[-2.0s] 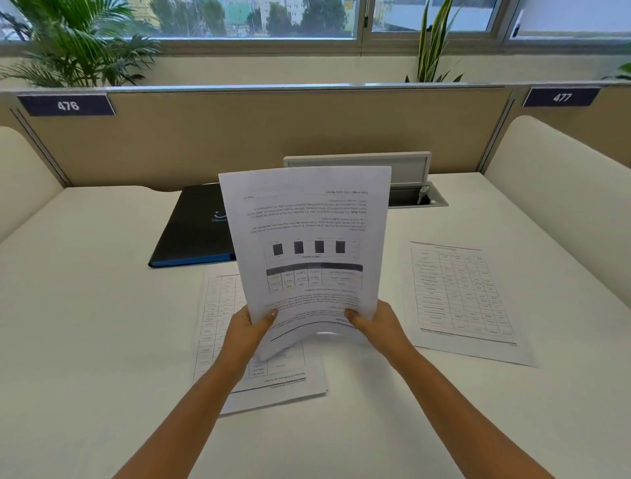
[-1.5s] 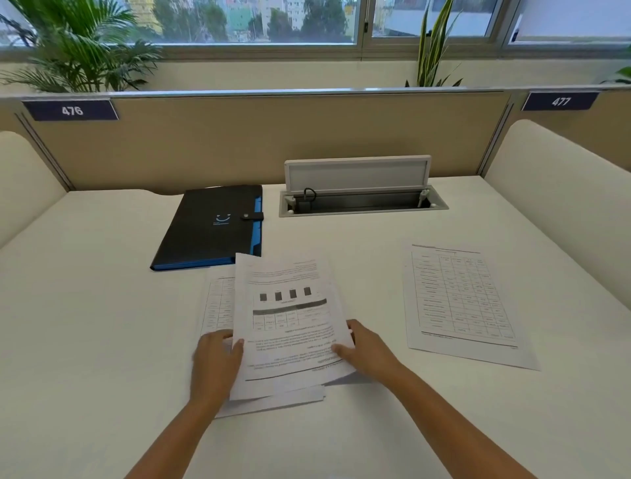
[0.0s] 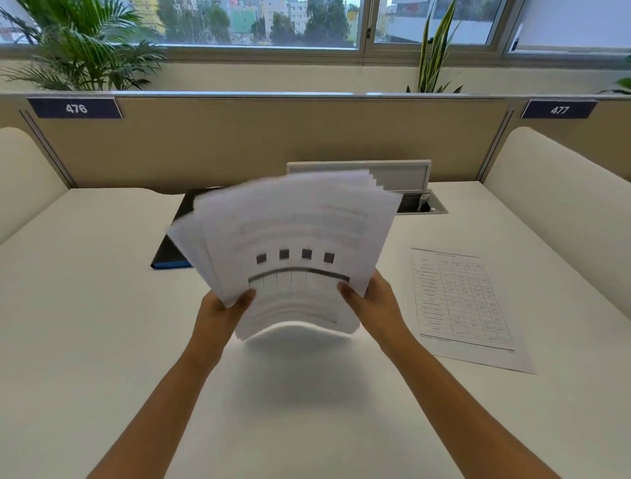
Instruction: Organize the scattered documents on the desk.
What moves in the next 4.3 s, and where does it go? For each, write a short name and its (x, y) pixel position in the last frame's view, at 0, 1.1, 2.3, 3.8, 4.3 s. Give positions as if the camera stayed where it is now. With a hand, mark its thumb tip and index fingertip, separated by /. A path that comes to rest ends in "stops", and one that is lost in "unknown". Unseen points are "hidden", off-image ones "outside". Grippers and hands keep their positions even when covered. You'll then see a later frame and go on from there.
stack of printed papers: (291, 257) (326, 267) (320, 309) (314, 311) (320, 290)
sheet with printed table: (463, 304) (463, 304) (441, 296) (319, 307) hidden
left hand: (251, 289)/(253, 276) (285, 299)/(283, 293) (273, 320)/(273, 322) (274, 314)/(275, 326) (277, 318)/(271, 303)
right hand: (337, 280)/(342, 261) (345, 321)/(352, 307) (396, 321)/(409, 302) (350, 316)/(378, 297) (357, 308)/(375, 300)

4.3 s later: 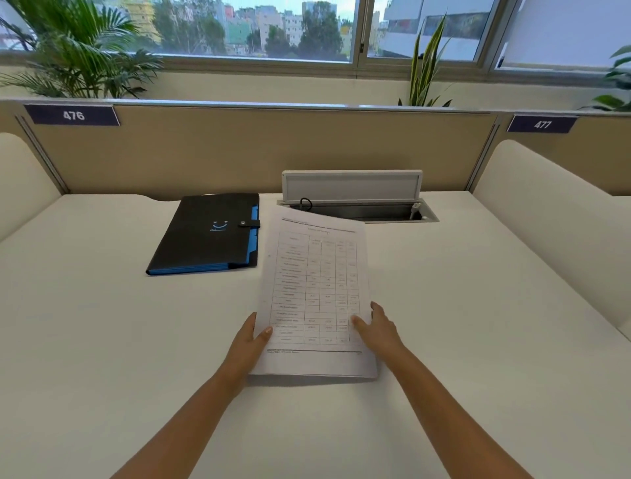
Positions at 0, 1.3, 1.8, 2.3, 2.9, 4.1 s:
stack of printed papers: (315, 296) (327, 268) (306, 278) (344, 290) (391, 288) (391, 285)
left hand: (273, 323)/(267, 309) (292, 318)/(287, 301) (293, 321)/(280, 306) (291, 314)/(290, 320) (290, 317)/(292, 322) (275, 310)/(287, 311)
right hand: (352, 313)/(370, 306) (363, 314)/(367, 297) (361, 325)/(359, 320) (390, 326)/(389, 325) (436, 324)/(436, 323) (380, 314)/(389, 293)

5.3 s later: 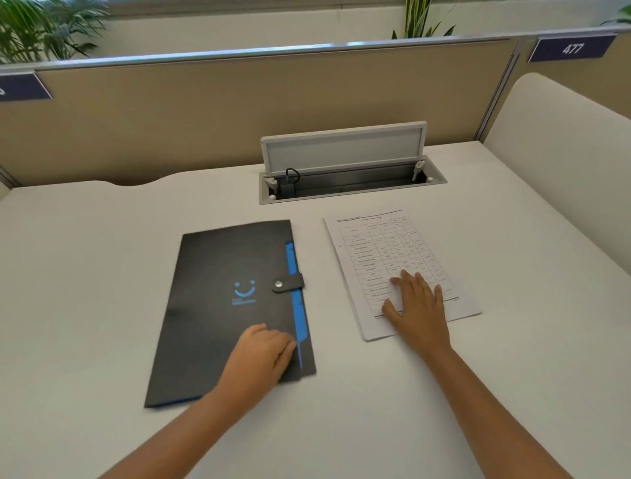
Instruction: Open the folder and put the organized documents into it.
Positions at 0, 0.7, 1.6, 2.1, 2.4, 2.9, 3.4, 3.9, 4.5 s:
black and blue smiley folder: (233, 308) (241, 323) (241, 323) (241, 323) (239, 324) (234, 323) (225, 317) (232, 319) (239, 321)
left hand: (293, 339)/(285, 356) (282, 322)/(277, 299) (279, 320)/(277, 297) (283, 320)/(281, 296) (297, 326)/(289, 295) (304, 320)/(290, 276) (225, 295)/(230, 268) (232, 294)/(239, 268) (262, 298)/(265, 271)
right hand: (387, 301)/(393, 277) (336, 305)/(334, 286) (289, 305)/(290, 295) (291, 293)/(295, 296) (306, 279)/(307, 286) (339, 294)/(332, 300) (334, 298)/(328, 303) (335, 291)/(330, 296) (417, 293)/(437, 284)

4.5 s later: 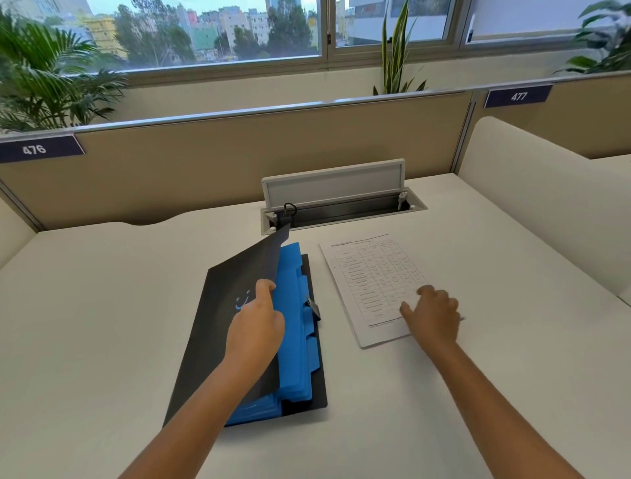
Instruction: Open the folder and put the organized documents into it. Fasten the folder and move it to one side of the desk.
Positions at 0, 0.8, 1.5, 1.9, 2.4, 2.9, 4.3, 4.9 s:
stack of printed papers: (385, 286) (382, 287) (389, 268) (357, 284) (329, 291) (319, 295) (330, 362) hidden
black and blue smiley folder: (248, 328) (254, 328) (253, 326) (251, 327) (255, 330) (254, 335) (279, 343) (277, 348)
left hand: (268, 307)/(269, 284) (279, 307)/(276, 282) (280, 303)/(276, 278) (280, 302)/(277, 279) (290, 301)/(286, 281) (291, 305)/(289, 285) (321, 318)/(321, 301) (239, 343)/(218, 328)
right hand: (404, 302)/(422, 294) (402, 307)/(440, 297) (436, 296)/(433, 283) (412, 304)/(409, 285) (375, 318)/(377, 297) (360, 331)/(360, 307) (320, 354)/(315, 331) (335, 326)/(326, 308)

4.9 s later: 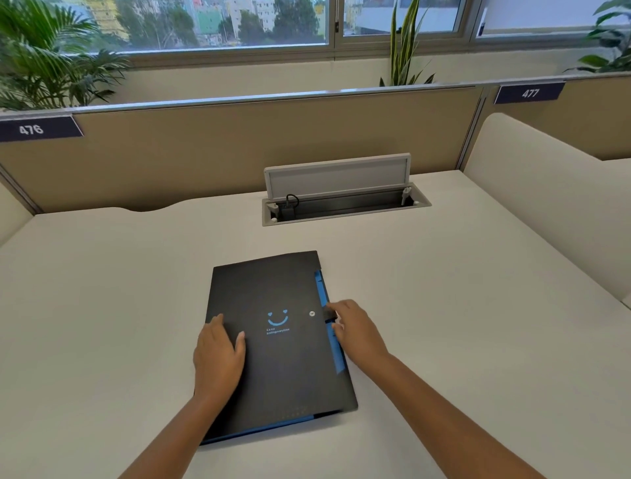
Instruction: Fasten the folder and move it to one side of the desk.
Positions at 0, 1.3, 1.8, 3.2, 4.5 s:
black and blue smiley folder: (276, 341) (274, 338) (273, 338) (254, 312) (194, 251)
left hand: (238, 334)/(217, 318) (241, 337)/(231, 321) (241, 338)/(232, 322) (202, 309)/(206, 301) (186, 307)/(204, 273)
right hand: (335, 321)/(326, 303) (325, 321)/(307, 302) (320, 316)/(308, 305) (310, 330)/(314, 323) (278, 299)/(274, 310)

